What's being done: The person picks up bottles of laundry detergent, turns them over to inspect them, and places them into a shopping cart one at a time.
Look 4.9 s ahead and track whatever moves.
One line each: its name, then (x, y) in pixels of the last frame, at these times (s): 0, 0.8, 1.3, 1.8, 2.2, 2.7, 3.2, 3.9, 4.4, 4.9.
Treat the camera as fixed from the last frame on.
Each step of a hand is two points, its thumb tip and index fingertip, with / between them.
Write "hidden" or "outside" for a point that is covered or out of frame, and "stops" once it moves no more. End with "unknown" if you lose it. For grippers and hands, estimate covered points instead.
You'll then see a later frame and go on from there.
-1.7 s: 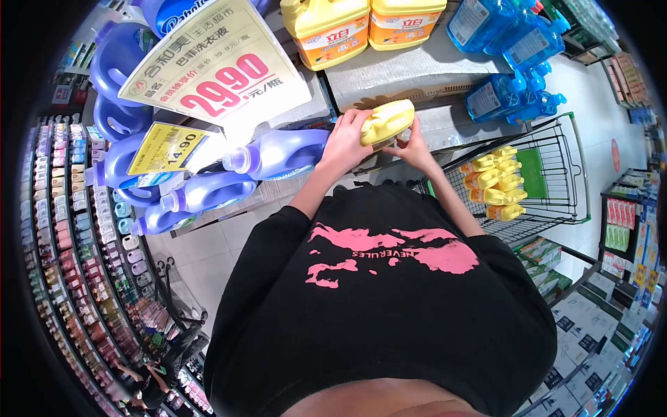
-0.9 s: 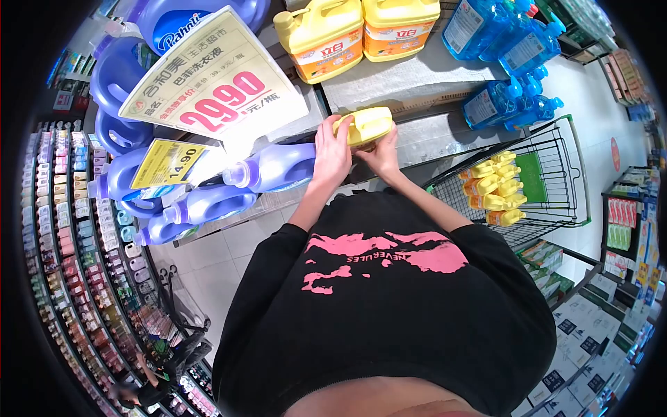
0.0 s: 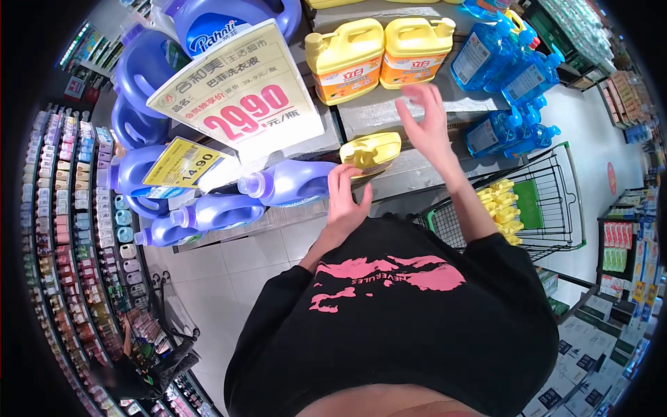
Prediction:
yellow detergent jug with orange label: (346, 62) (347, 69) (360, 90) (397, 117) (427, 142) (428, 150) (439, 168) (446, 171) (429, 153) (422, 149)
left hand: (366, 185)/(357, 171) (348, 183)/(342, 177) (360, 176)/(361, 177) (354, 146)/(392, 154) (398, 162)/(431, 173) (408, 177)/(435, 181) (411, 175)/(431, 183) (359, 152)/(365, 163) (364, 146)/(367, 149) (367, 145)/(367, 146)
right hand: (401, 104)/(407, 89) (334, 37)/(352, 37) (363, 48)/(384, 70) (459, 13)/(444, 56) outside/(454, 66) (452, 21)/(435, 73) (473, 99)/(476, 126) (458, 145)/(463, 161) (436, 154)/(433, 154) (429, 146)/(425, 143)

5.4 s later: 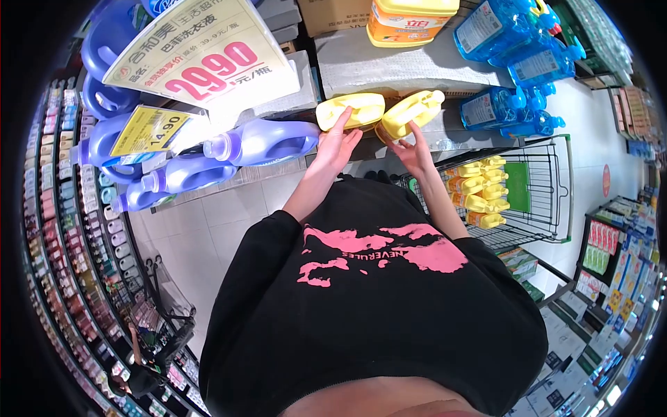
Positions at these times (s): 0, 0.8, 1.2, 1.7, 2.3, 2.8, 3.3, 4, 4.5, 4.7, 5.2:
yellow detergent jug with orange label: (351, 112) (356, 108) (364, 105) (355, 109) (338, 109) (341, 106) stops
yellow detergent jug with orange label: (411, 114) (412, 104) (416, 105) (422, 103) (420, 105) (419, 108) (415, 107) (408, 100) stops
yellow detergent jug with orange label: (410, 18) (410, 18) (410, 18) (410, 18) (410, 18) (410, 18) (410, 18) (410, 18) (405, 15) (411, 27) (424, 80)
left hand: (348, 111)/(346, 113) (354, 102)/(349, 115) (359, 102)/(351, 114) (355, 107)/(336, 122) (342, 119)/(345, 122) (337, 118)/(348, 124) (335, 115)/(348, 120) (330, 123)/(342, 133) (325, 137)/(338, 148) (341, 141)/(362, 157) (368, 89)/(410, 113)
right hand: (410, 124)/(406, 127) (405, 105)/(394, 106) (407, 105)/(397, 107) (421, 112)/(431, 106) (413, 113)/(426, 108) (415, 113)/(427, 111) (415, 115)/(425, 112) outside outside outside (545, 32)/(468, 16)

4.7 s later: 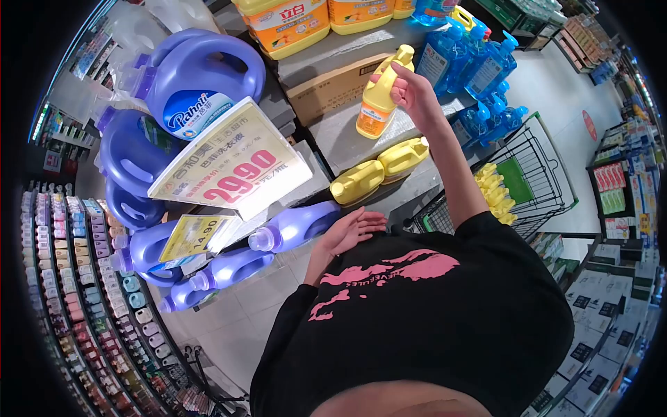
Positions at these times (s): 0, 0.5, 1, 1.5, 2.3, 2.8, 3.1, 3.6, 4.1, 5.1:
yellow detergent jug with orange label: (381, 96) (408, 138) (432, 152) (440, 158) (417, 196) (379, 212) (369, 215) (371, 209) stops
left hand: (363, 208)/(382, 216) (373, 164)/(408, 170) (400, 174)/(423, 174) (419, 204)/(403, 174) (401, 222)/(393, 197) (376, 222)/(373, 211) (369, 227)/(353, 221) (356, 222)/(356, 221) (343, 209)/(359, 199) (347, 210)/(364, 206)
right hand: (397, 64)/(385, 71) (476, 88)/(427, 98) (491, 122)/(465, 124) (501, 121)/(490, 135) (429, 165)/(436, 173) (382, 194)/(390, 196) (371, 201)/(381, 202) (379, 195)/(381, 185) (386, 218)/(385, 200) (382, 223)/(395, 197)

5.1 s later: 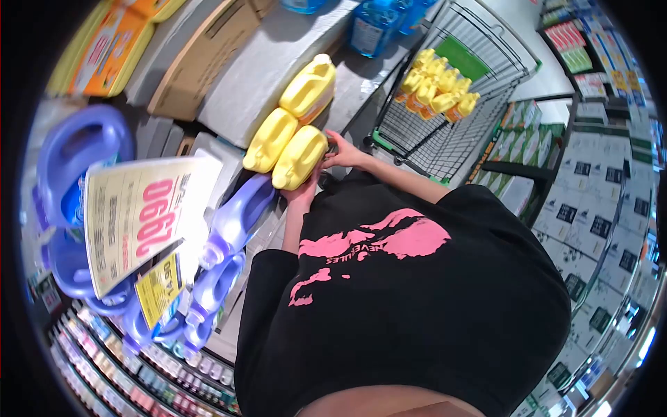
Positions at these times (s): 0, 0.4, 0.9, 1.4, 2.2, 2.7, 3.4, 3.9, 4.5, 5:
yellow detergent jug with orange label: (444, 102) (444, 102) (444, 102) (444, 101) (439, 129) (446, 109) (412, 86) (394, 77) (400, 96) (398, 101)
left hand: (281, 171)/(297, 157) (308, 169)/(319, 165) (334, 186)/(339, 185) (347, 184)/(351, 183) (350, 174)/(355, 174) (364, 148)/(366, 151) (377, 94)/(403, 104) (365, 106)/(401, 110) (374, 120)/(406, 127) (376, 126)/(404, 130)
right hand: (323, 166)/(326, 131) (387, 146)/(384, 147) (429, 129)/(426, 134) (448, 96)/(445, 98) (453, 116)/(446, 121) (462, 102)/(455, 114) (461, 40)/(479, 66) outside/(427, 10) (415, 1)/(402, 24) (408, 9)/(397, 29)

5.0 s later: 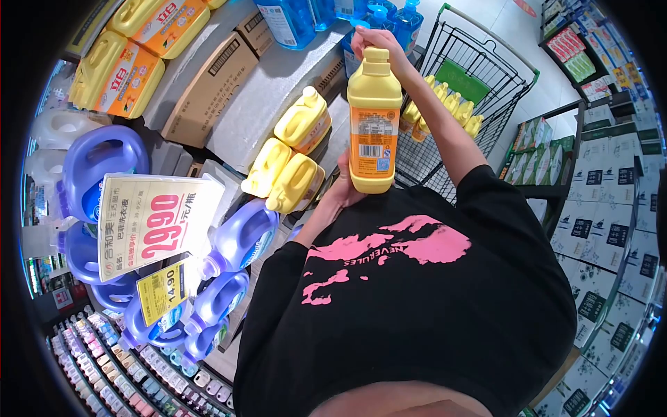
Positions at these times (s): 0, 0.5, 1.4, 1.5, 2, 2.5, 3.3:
yellow detergent jug with orange label: (374, 122) (372, 123) (368, 125) (365, 124) (346, 110) (334, 111) (335, 124)
left hand: (353, 148)/(384, 150) (352, 149)/(383, 151) (333, 144)/(365, 150) (333, 143)/(362, 148) (337, 142)/(353, 137) (327, 137)/(335, 130) (311, 154)/(323, 161)
right hand: (360, 31)/(356, 52) (357, 34)/(355, 53) (364, 99)/(378, 109) (363, 105)/(374, 111) (345, 112)/(343, 114) (338, 119)/(332, 119) (342, 147)/(346, 105)

